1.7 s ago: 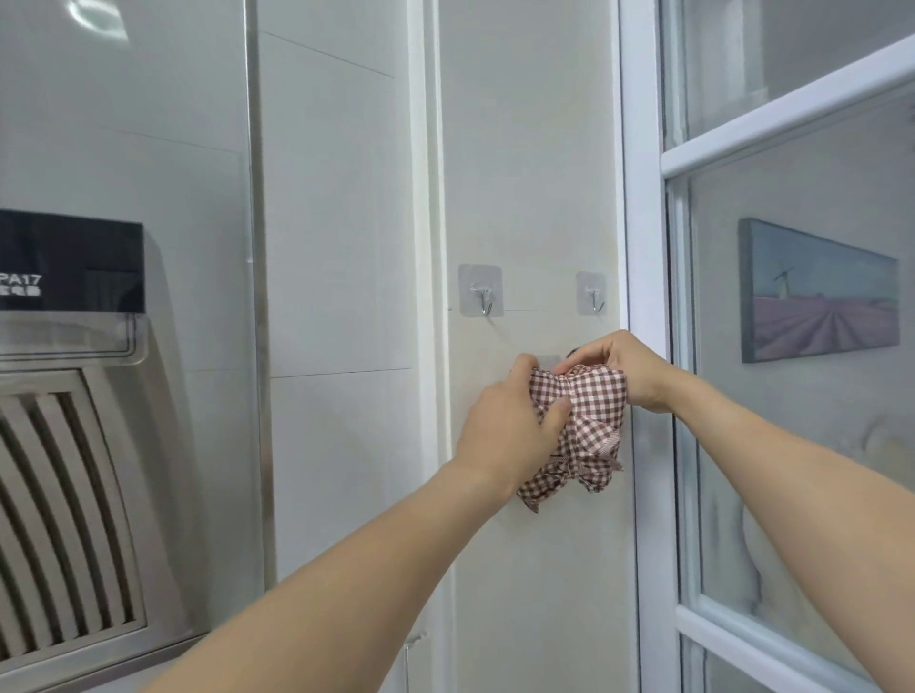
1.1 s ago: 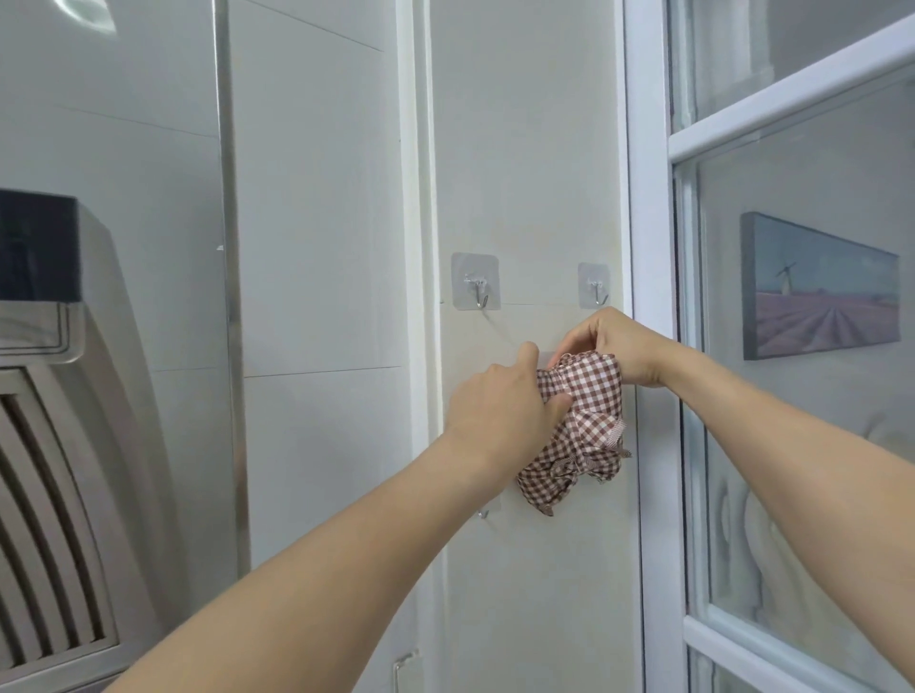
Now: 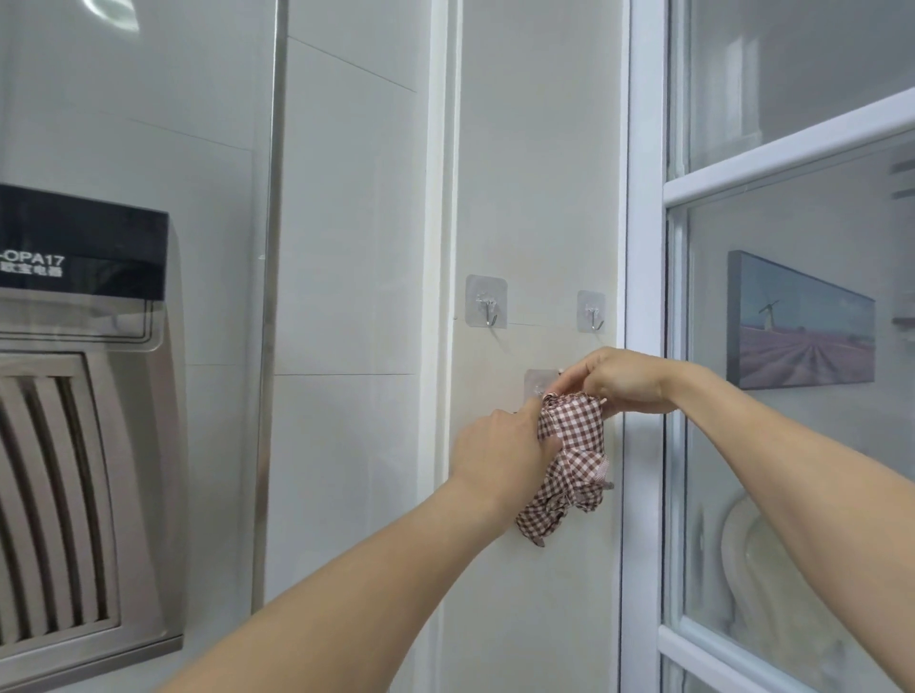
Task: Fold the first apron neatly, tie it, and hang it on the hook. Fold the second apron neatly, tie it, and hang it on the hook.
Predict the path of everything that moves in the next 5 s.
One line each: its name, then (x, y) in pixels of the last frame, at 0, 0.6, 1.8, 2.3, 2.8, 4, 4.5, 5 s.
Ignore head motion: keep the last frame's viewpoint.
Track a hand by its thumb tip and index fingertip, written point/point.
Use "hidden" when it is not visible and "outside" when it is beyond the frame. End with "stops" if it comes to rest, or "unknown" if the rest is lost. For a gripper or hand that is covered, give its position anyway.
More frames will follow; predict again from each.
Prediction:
brown checked apron bundle: (569, 459) (565, 485) (429, 579) stops
left hand: (558, 425)/(535, 402) (547, 441)/(528, 398) outside unknown
right hand: (576, 401)/(548, 409) (567, 412)/(564, 428) outside outside outside outside (177, 530)/(186, 532) (75, 668)/(124, 652)

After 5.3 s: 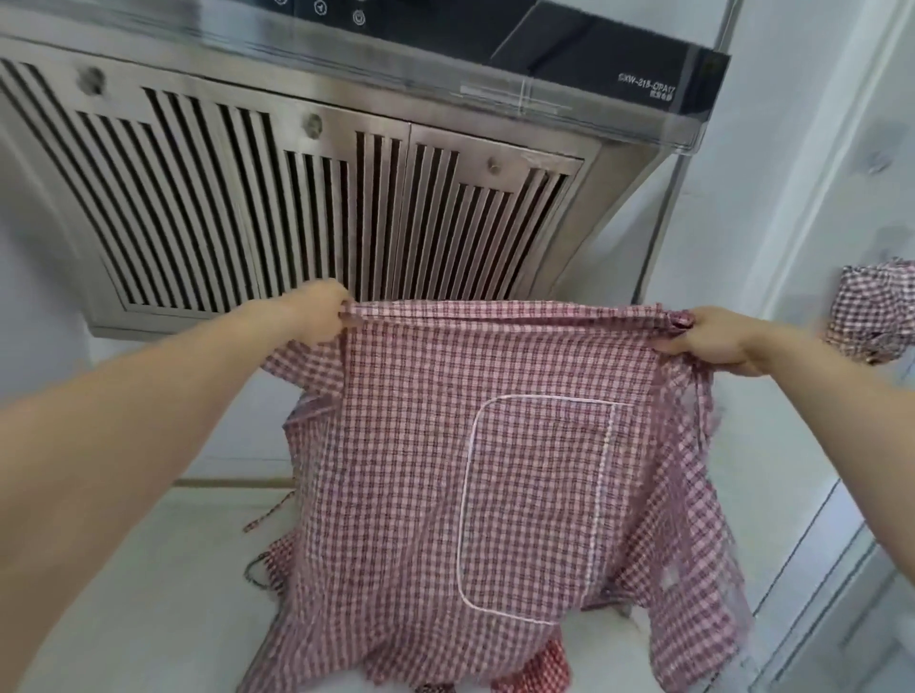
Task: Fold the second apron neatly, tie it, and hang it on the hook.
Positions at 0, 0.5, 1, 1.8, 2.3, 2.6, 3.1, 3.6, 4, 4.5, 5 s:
purple plaid apron with white-trimmed pocket: (493, 479) (471, 454) (454, 480) (434, 473) (416, 441) (408, 576) (394, 657) outside outside outside outside
left hand: (346, 323)/(343, 331) (355, 360)/(339, 344) (341, 373)/(328, 364) (311, 343)/(292, 356) (238, 478)/(258, 449) (215, 688)/(227, 671) outside outside (225, 683)/(154, 675) outside outside
right hand: (648, 350)/(643, 349) (630, 341)/(611, 365) (651, 375)/(633, 364) (578, 388)/(570, 380) (529, 465)/(531, 464) (511, 692)/(520, 686) outside (537, 679)/(524, 671) (504, 603)/(536, 569) (497, 615)/(508, 634) (503, 623)/(524, 603)

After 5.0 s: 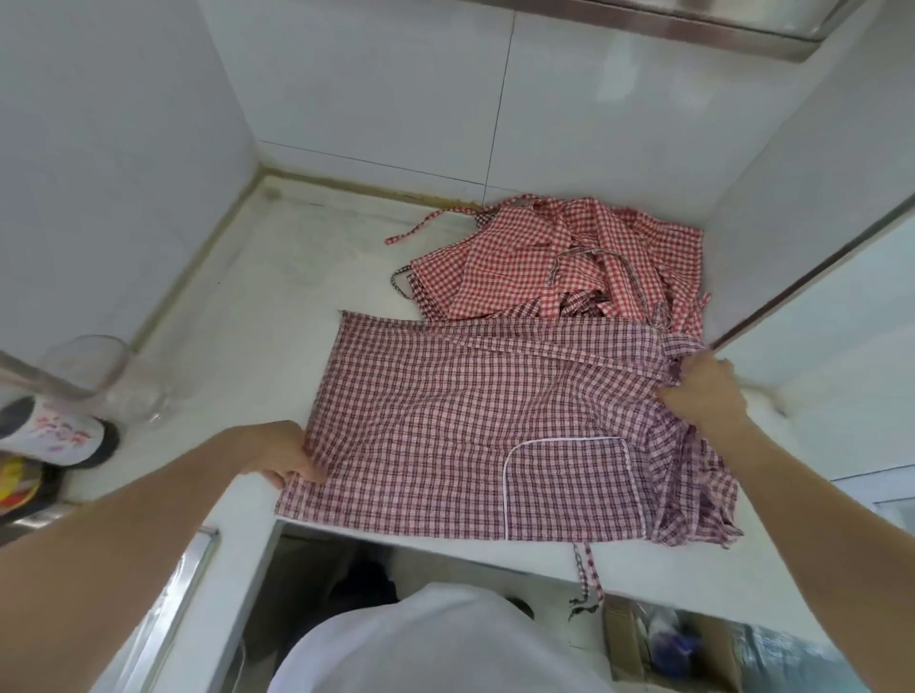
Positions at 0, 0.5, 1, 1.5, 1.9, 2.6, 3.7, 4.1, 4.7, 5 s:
purple plaid apron with white-trimmed pocket: (500, 429) (507, 426) (488, 450) (481, 457) (480, 452) (474, 461) (471, 457) (472, 451) (480, 450) (478, 443)
left hand: (331, 481)/(323, 458) (327, 473)/(314, 443) (358, 422)/(341, 382) (374, 454)/(371, 376) (373, 457)/(372, 377) (370, 367)/(378, 350) (339, 330)/(337, 338) (367, 338)/(356, 317) (455, 443)/(428, 364) (436, 443)/(421, 364)
right hand: (651, 392)/(680, 380) (503, 493)/(512, 414) (502, 469)/(520, 442) (546, 368)/(537, 349) (530, 378)/(526, 365) (532, 362)/(535, 351) (531, 353)/(551, 369) (540, 354)/(548, 361) (606, 395)/(593, 374) (649, 419)/(635, 409)

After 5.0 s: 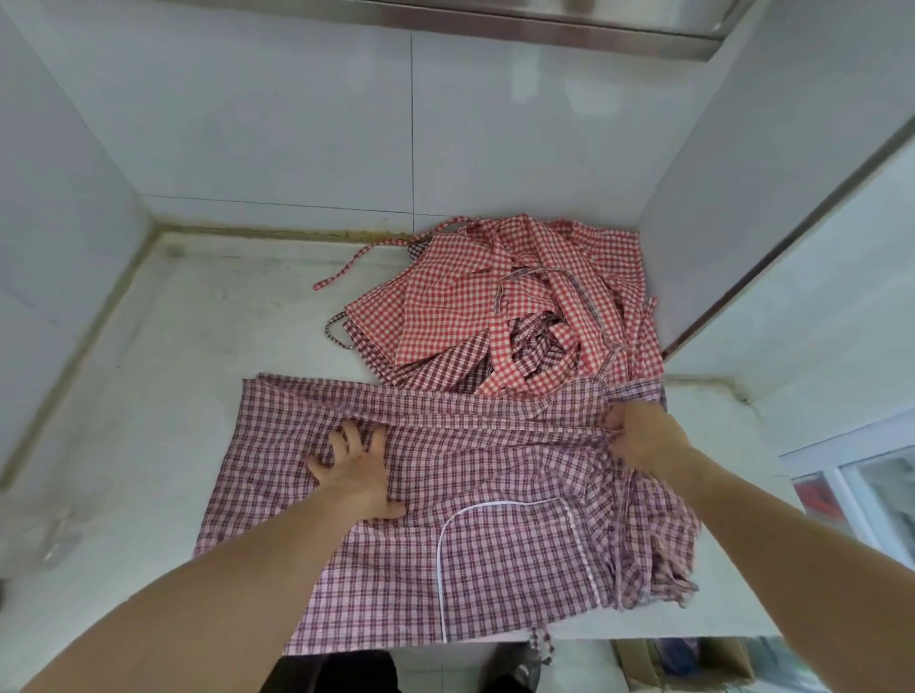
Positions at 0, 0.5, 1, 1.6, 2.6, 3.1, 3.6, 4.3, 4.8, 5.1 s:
purple plaid apron with white-trimmed pocket: (450, 497) (439, 490) (435, 463) (419, 501) (420, 501) (428, 495) (455, 515) (469, 533) (457, 530) (450, 526)
left hand: (404, 509)/(374, 420) (393, 514)/(371, 413) (394, 512)/(368, 415) (500, 578)/(443, 464) (465, 612)/(438, 472) (462, 612)/(435, 469) (464, 611)/(436, 468) (441, 473)/(422, 473) (399, 442)/(391, 428) (391, 427)/(389, 430)
right hand: (624, 439)/(608, 429) (671, 437)/(665, 435) (725, 450)/(720, 460) (626, 535)/(619, 529) (810, 460)/(795, 470) (907, 449)/outside (588, 524)/(625, 539) (622, 465)/(620, 472) (572, 418)/(564, 420) (562, 409)/(568, 412)

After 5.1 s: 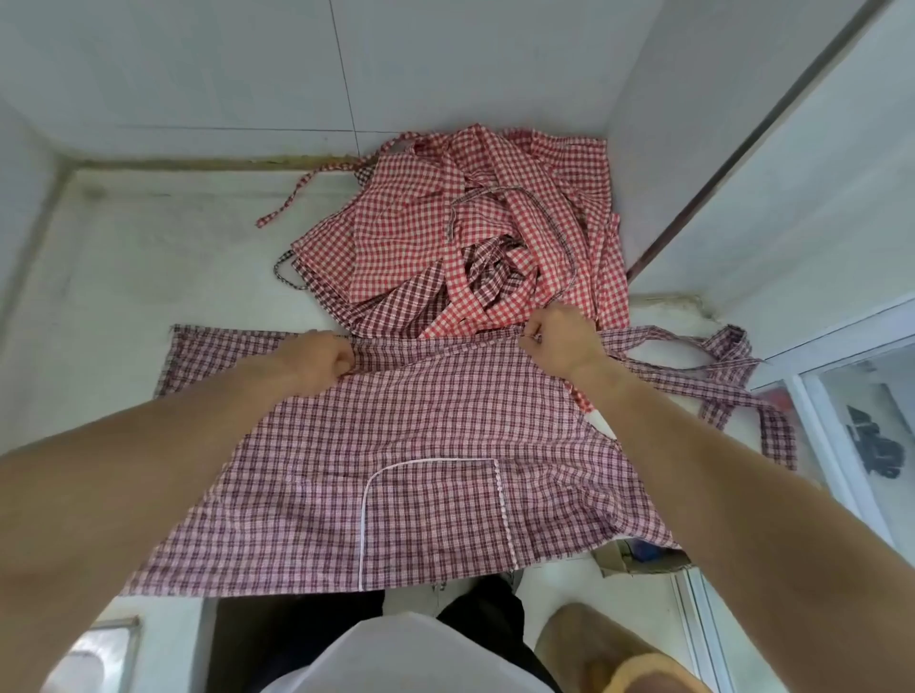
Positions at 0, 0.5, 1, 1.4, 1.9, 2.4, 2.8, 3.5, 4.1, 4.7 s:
purple plaid apron with white-trimmed pocket: (415, 457) (413, 456) (424, 452) (433, 446) (460, 435) (449, 432) (398, 454) (391, 448) (390, 445) (384, 450)
left hand: (349, 367)/(349, 370) (328, 340)/(322, 319) (325, 348)/(323, 347) (244, 342)/(224, 358) (256, 368)/(227, 364) (241, 352)/(231, 366) (184, 393)/(135, 372) (441, 470)/(455, 382) (437, 471)/(455, 378) (438, 473)/(455, 372)
right hand: (522, 337)/(528, 340) (515, 344)/(526, 333) (504, 339)/(515, 326) (540, 335)/(547, 336) (575, 332)/(592, 343) (572, 329)/(600, 365) (496, 356)/(513, 360) (530, 312)/(516, 296) (519, 323)/(529, 328) (593, 217)/(618, 226)

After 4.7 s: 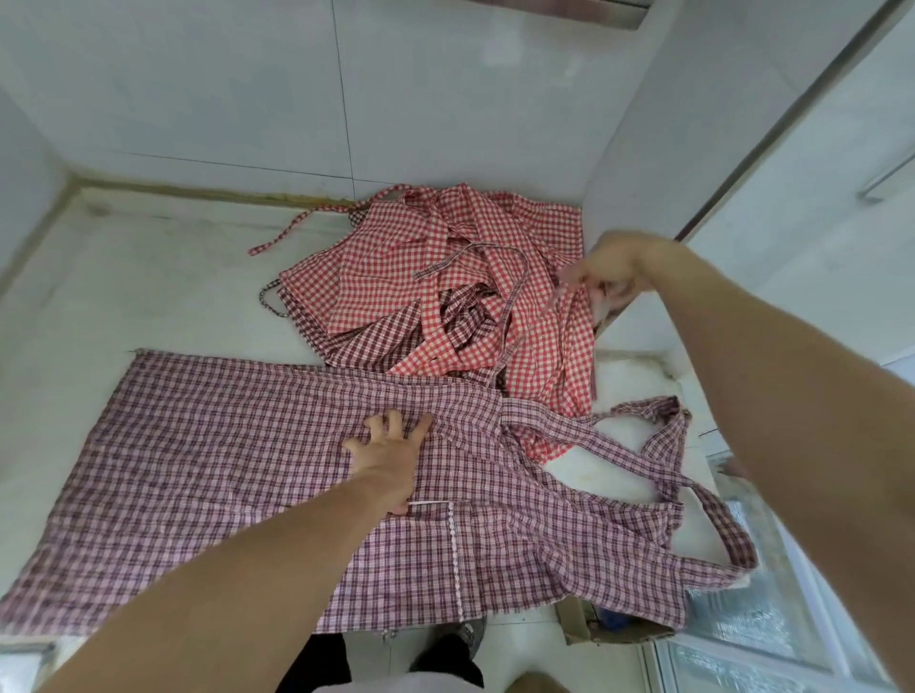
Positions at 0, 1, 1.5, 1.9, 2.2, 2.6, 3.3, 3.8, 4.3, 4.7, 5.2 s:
left hand: (395, 510)/(423, 409) (395, 510)/(422, 408) (396, 509)/(422, 407) (392, 507)/(422, 407) (392, 509)/(425, 408) (378, 519)/(410, 416) (419, 590)/(373, 473) (415, 580)/(369, 467) (409, 589)/(367, 473) (402, 592)/(365, 475) (397, 590)/(366, 469)
right hand: (558, 274)/(580, 284) (499, 282)/(504, 289) (566, 112)/(569, 108) (488, 286)/(484, 288) (487, 444)/(493, 404) (522, 460)/(535, 427) (545, 552)/(538, 500) (615, 576)/(658, 571) (646, 581)/(657, 573) (647, 564)/(660, 542) (663, 604)/(654, 539)

